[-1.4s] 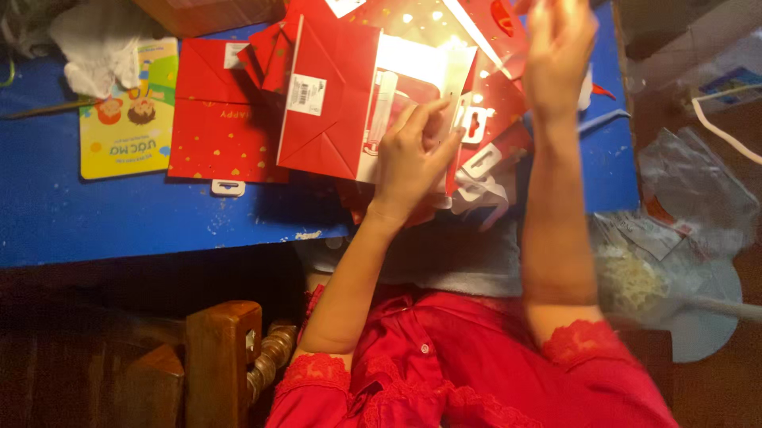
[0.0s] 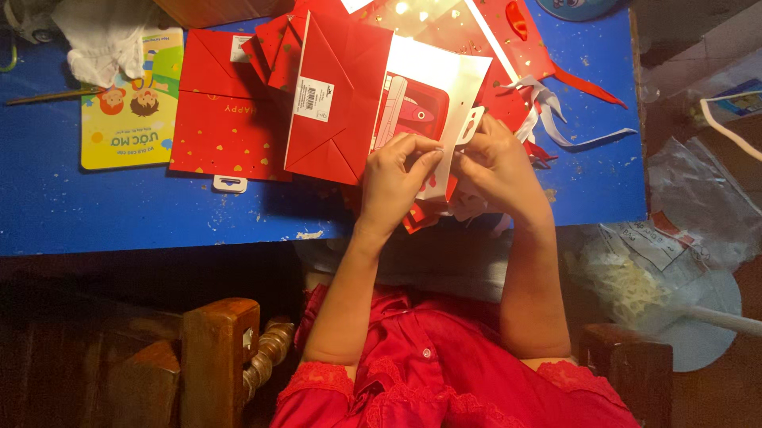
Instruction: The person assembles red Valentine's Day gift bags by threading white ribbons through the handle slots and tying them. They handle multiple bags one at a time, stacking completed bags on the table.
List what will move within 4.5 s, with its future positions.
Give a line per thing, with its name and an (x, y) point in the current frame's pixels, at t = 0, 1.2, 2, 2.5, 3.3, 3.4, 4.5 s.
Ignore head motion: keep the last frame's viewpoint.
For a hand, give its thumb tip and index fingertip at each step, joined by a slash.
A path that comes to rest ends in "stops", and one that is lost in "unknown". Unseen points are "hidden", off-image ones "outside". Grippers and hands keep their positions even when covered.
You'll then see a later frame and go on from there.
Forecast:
white ribbon: (445, 147) (401, 136) (392, 127) (394, 125) (383, 120) (382, 120) (341, 166)
left hand: (438, 155)/(438, 148) (397, 127)/(406, 132) (401, 126)/(404, 122) (421, 140)/(421, 137) (407, 140)/(417, 143) (402, 138)/(411, 141) (232, 157)/(252, 142)
right hand: (450, 159)/(444, 140) (451, 157)/(441, 134) (449, 154)/(438, 131) (452, 156)/(440, 134) (453, 162)/(441, 139) (454, 162)/(440, 138) (450, 164)/(452, 127)

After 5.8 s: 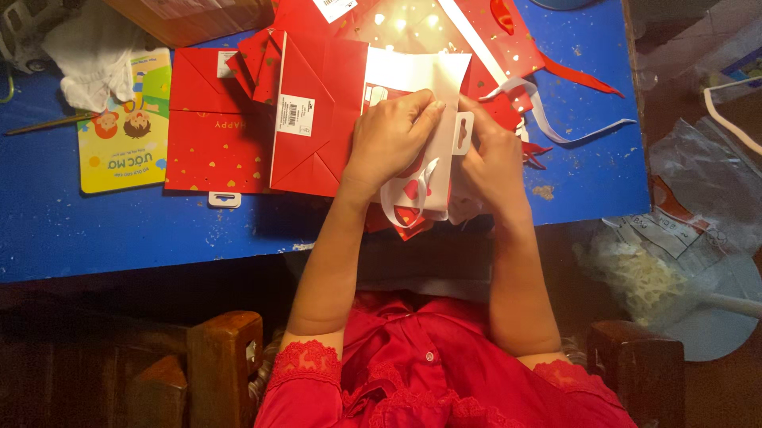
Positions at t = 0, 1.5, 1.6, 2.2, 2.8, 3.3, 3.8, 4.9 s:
white and red 'Packed with Love' gift bag: (367, 124) (371, 126) (371, 127) (375, 124) (374, 123) (375, 116) (371, 106) (398, 133)
white ribbon: (405, 202) (416, 181) (415, 181) (431, 153) (434, 135) (471, 102) (496, 96) (464, 150)
left hand: (441, 103)/(429, 116) (436, 91)/(421, 130) (436, 91)/(423, 127) (432, 87)/(424, 129) (432, 74)/(427, 121) (442, 87)/(439, 91) (448, 151)/(432, 105) (434, 200)/(451, 169)
right hand: (452, 129)/(454, 90) (500, 102)/(503, 92) (485, 106)/(482, 94) (504, 98)/(499, 92) (496, 89)/(492, 94) (537, 86)/(529, 80) (553, 106)/(549, 102) (391, 164)/(386, 142)

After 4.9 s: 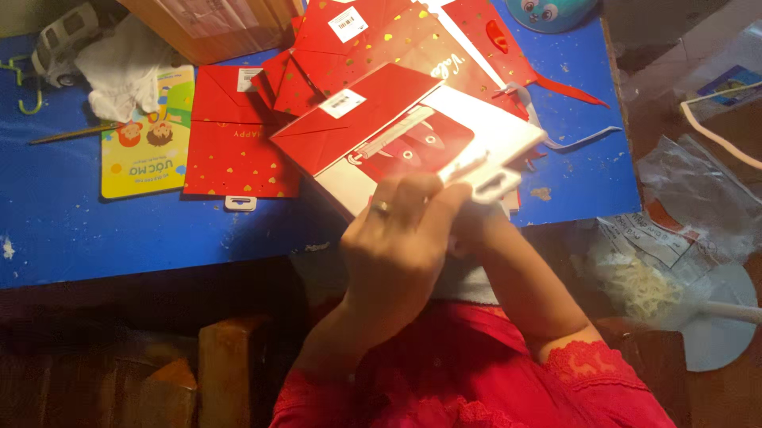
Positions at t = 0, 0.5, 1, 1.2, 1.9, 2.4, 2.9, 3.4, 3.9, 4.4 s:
white and red 'Packed with Love' gift bag: (405, 149) (381, 161) (334, 121) (345, 81) (367, 139) (371, 140) (376, 139) stops
white ribbon: (464, 166) (383, 179) (411, 169) (420, 166) (445, 156) (449, 153) (456, 139) (454, 141) hidden hidden
white ribbon: (562, 145) (562, 145) (562, 145) (562, 145) (553, 156) (556, 158) (533, 157) (538, 156) (544, 154) (542, 149)
left hand: (439, 209)/(455, 179) (320, 162)/(316, 160) (347, 220)/(331, 246) (429, 203)/(415, 173) (430, 169)/(422, 169) (418, 166)/(415, 164) (422, 169)/(424, 158) (427, 173)/(431, 162) (430, 184)/(427, 179) (426, 178)/(426, 176)
right hand: (397, 178)/(392, 159) (392, 268)/(384, 214) (418, 200)/(414, 192) (451, 151)/(439, 148) (612, 140)/(614, 148) (574, 129)/(587, 121) (443, 174)/(442, 169) (444, 176)/(442, 172) (452, 183)/(442, 176) (436, 176)/(441, 167)

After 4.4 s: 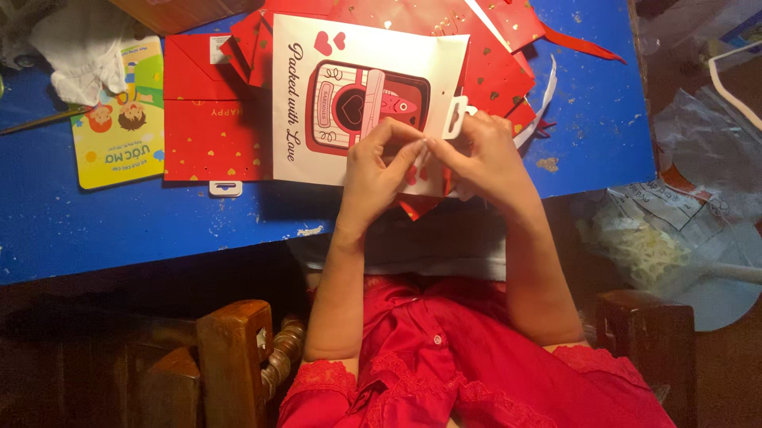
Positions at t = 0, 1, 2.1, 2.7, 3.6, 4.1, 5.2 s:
white ribbon: (544, 105) (390, 132) (348, 148) (371, 191) (403, 194) (401, 203) (439, 133)
left hand: (419, 144)/(419, 142) (375, 119)/(384, 120) (248, 127)/(258, 110) (308, 114)/(324, 103) (431, 96)/(421, 106) (436, 107)/(426, 119) (428, 98)/(429, 123)
right hand: (430, 142)/(435, 131) (440, 141)/(439, 137) (448, 141)/(443, 129) (453, 138)/(458, 90) (445, 145)/(444, 88) (484, 109)/(451, 108) (478, 98)/(480, 83)

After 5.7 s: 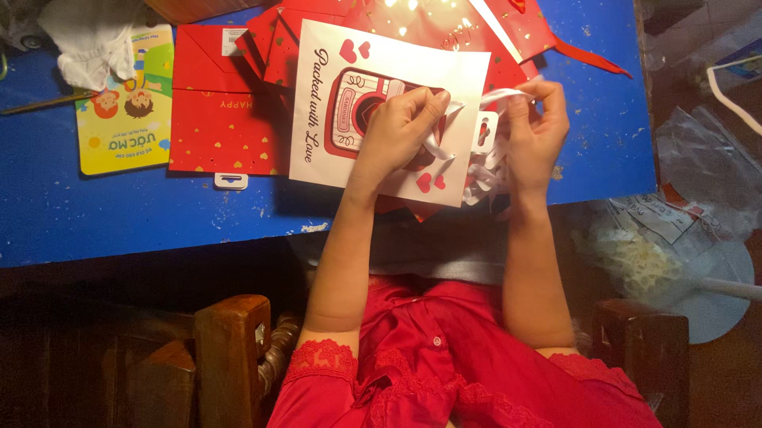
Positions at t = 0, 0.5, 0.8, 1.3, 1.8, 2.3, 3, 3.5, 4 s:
white and red 'Packed with Love' gift bag: (387, 113) (387, 112) (388, 112) (388, 113) (386, 114) (376, 100) (389, 62) (405, 60) (397, 76)
white ribbon: (458, 109) (452, 113) (447, 123) (450, 124) (505, 99) (474, 109) (470, 106) hidden hidden
left hand: (445, 94)/(437, 128) (438, 84)/(447, 119) (437, 82)/(452, 105) (445, 103)/(446, 108) (478, 165)/(463, 99) (429, 138)/(425, 119) (386, 113)/(382, 89) (445, 92)/(438, 66) outside
right hand: (505, 85)/(515, 76) (494, 87)/(495, 87) (473, 113)/(476, 93) (488, 91)/(489, 91) (569, 75)/(564, 72) (458, 140)/(446, 133) (415, 178)/(406, 159) (448, 112)/(443, 106) (343, 53)/(327, 41)

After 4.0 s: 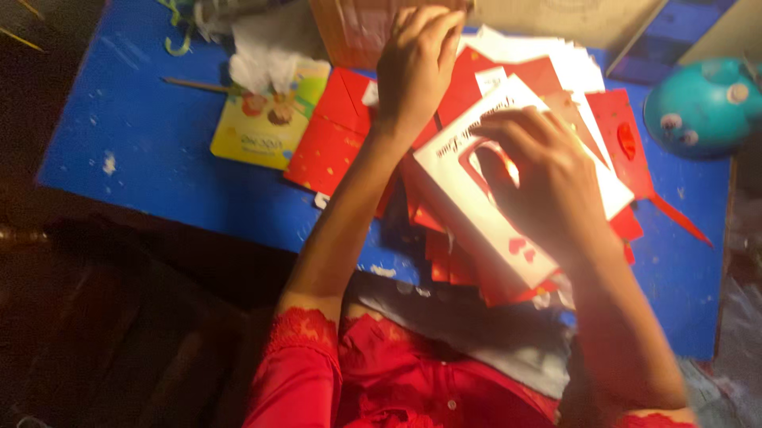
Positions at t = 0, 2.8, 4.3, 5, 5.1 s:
white ribbon: hidden (410, 179) (416, 140) (347, 180) (330, 187)
left hand: (465, 15)/outside (379, 107)/(412, 85) (383, 70)/(415, 70) (325, 179)/(349, 170) (318, 196)/(343, 186)
right hand: (489, 154)/(480, 141) (445, 57)/(441, 46) outside (376, 162)/(349, 130) (371, 186)/(345, 146)

